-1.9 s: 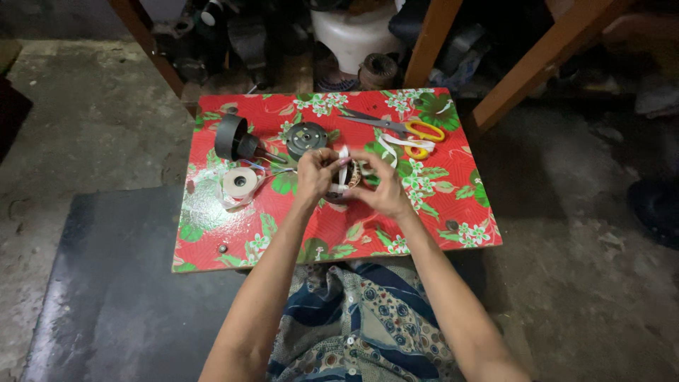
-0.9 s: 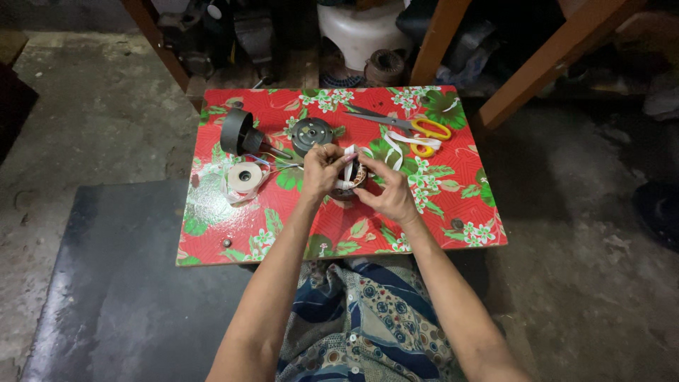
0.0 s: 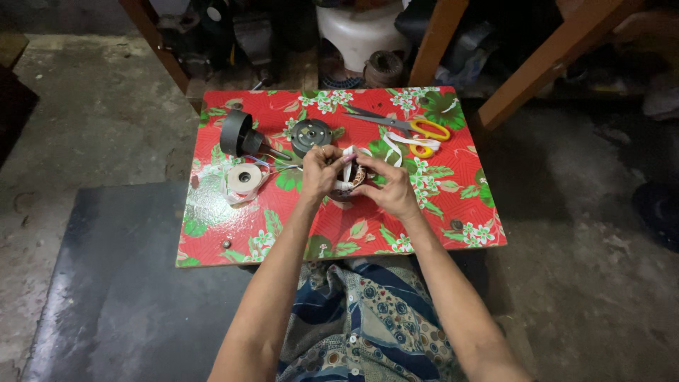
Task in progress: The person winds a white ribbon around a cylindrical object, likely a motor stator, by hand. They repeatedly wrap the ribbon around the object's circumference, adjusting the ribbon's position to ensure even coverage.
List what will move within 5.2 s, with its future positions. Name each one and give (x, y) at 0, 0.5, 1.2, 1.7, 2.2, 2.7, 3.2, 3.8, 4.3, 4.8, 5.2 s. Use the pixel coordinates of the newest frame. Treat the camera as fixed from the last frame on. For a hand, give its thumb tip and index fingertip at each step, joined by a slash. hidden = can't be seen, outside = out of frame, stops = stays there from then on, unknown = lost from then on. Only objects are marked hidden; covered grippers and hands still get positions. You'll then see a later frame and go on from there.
white ribbon strip: (349, 159) (348, 158) (347, 154) (346, 129) (388, 80) (398, 196) (395, 226) (358, 230) (356, 262) stops
right hand: (355, 191)/(358, 158) (374, 182)/(374, 151) (349, 132)/(360, 156) (346, 106)/(345, 105) (419, 23)/outside (442, 166)/(439, 164) (386, 175)/(383, 169) (361, 223)/(357, 216) (406, 136)/(411, 137) (393, 147)/(399, 148) (377, 197)/(377, 191)

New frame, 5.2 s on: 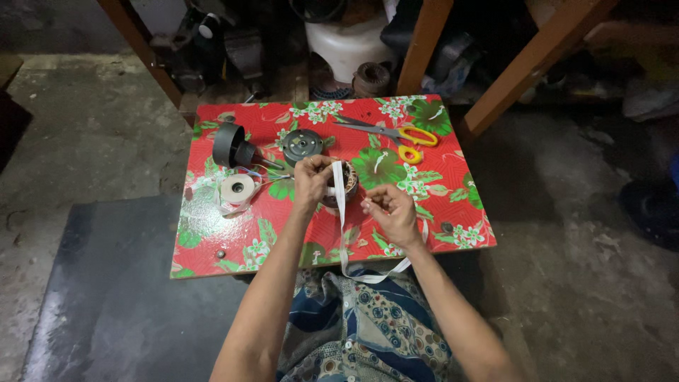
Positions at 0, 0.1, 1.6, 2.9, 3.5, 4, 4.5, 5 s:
right hand: (367, 202)/(367, 197) (366, 203)/(364, 194) (366, 194)/(367, 194) (366, 190)/(376, 201) (371, 193)/(377, 200) (369, 189)/(379, 198) (371, 189)/(381, 197) (363, 195)/(363, 191)

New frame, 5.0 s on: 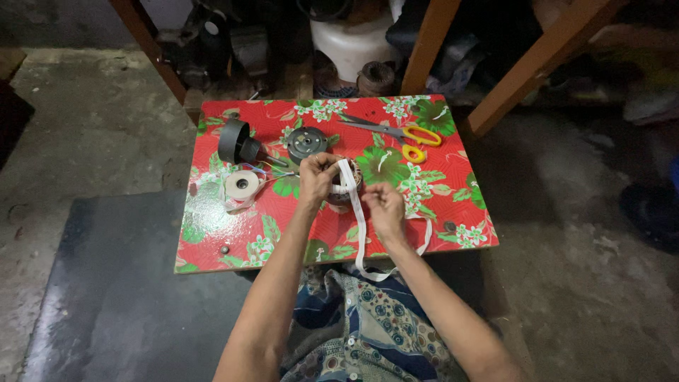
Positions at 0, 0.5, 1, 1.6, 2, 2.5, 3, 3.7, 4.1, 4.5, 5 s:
white ribbon strip: (361, 265) (321, 188) (303, 225) (349, 256) (353, 256) stops
right hand: (366, 194)/(367, 189) (307, 216)/(309, 207) (279, 286)/(276, 273) (357, 201)/(353, 192) (363, 204)/(368, 201) (356, 200)/(362, 201) (358, 200)/(362, 202) (353, 205)/(357, 202) (355, 198)/(360, 202) (352, 197)/(357, 202) (359, 202)/(358, 196)

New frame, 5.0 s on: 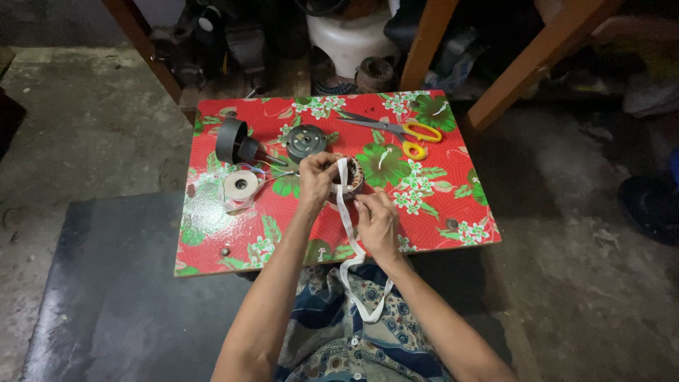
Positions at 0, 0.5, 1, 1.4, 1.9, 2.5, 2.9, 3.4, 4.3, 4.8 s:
left hand: (344, 159)/(345, 160) (345, 165)/(344, 166) (348, 177)/(346, 174) (348, 190)/(348, 185) (347, 204)/(354, 197) (349, 209)/(354, 202) (352, 210)/(355, 201) (351, 209)/(355, 201) (351, 210)/(356, 196) (357, 201)/(351, 201)
right hand: (359, 202)/(358, 196) (354, 198)/(358, 199) (361, 202)/(358, 199) (363, 201)/(360, 198) (362, 202)/(359, 195) (364, 204)/(362, 194) (348, 176)/(340, 171) (347, 186)/(341, 181) (349, 178)/(337, 174) (348, 178)/(342, 176)

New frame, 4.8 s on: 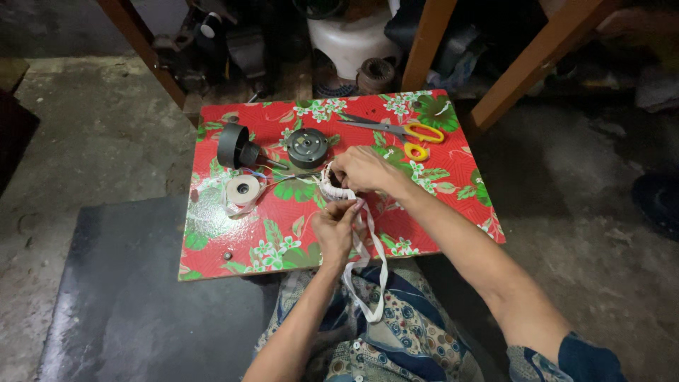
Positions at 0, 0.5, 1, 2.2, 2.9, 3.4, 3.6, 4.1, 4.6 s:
white ribbon strip: (364, 258) (364, 258) (359, 216) (355, 206) (353, 193) (351, 199) stops
right hand: (350, 179)/(343, 178) (342, 180)/(344, 173) (368, 109)/(374, 108) (351, 174)/(355, 169) (368, 169)/(349, 167) (370, 189)/(352, 183) (369, 187)/(350, 185) (367, 192)/(350, 184) (366, 195)/(350, 184)

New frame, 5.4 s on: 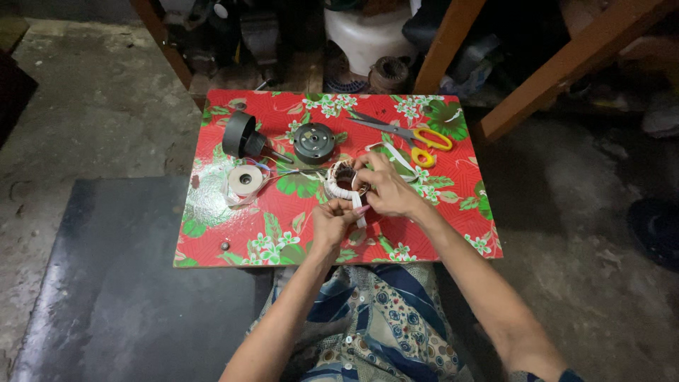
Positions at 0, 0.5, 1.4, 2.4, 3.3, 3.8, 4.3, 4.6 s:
white ribbon strip: (358, 203) (358, 201) (357, 196) (356, 195) (349, 208) (353, 190) (366, 162) (356, 192)
left hand: (360, 209)/(357, 209) (361, 208)/(357, 208) (366, 212)/(360, 217) (363, 209)/(356, 216) (347, 218)/(346, 219) stops
right hand: (373, 194)/(359, 187) (365, 203)/(359, 193) (371, 208)/(362, 195) (356, 165)/(346, 155) (348, 194)/(355, 185) (358, 152)/(365, 150) (384, 106)/(392, 104) (361, 182)/(356, 174)

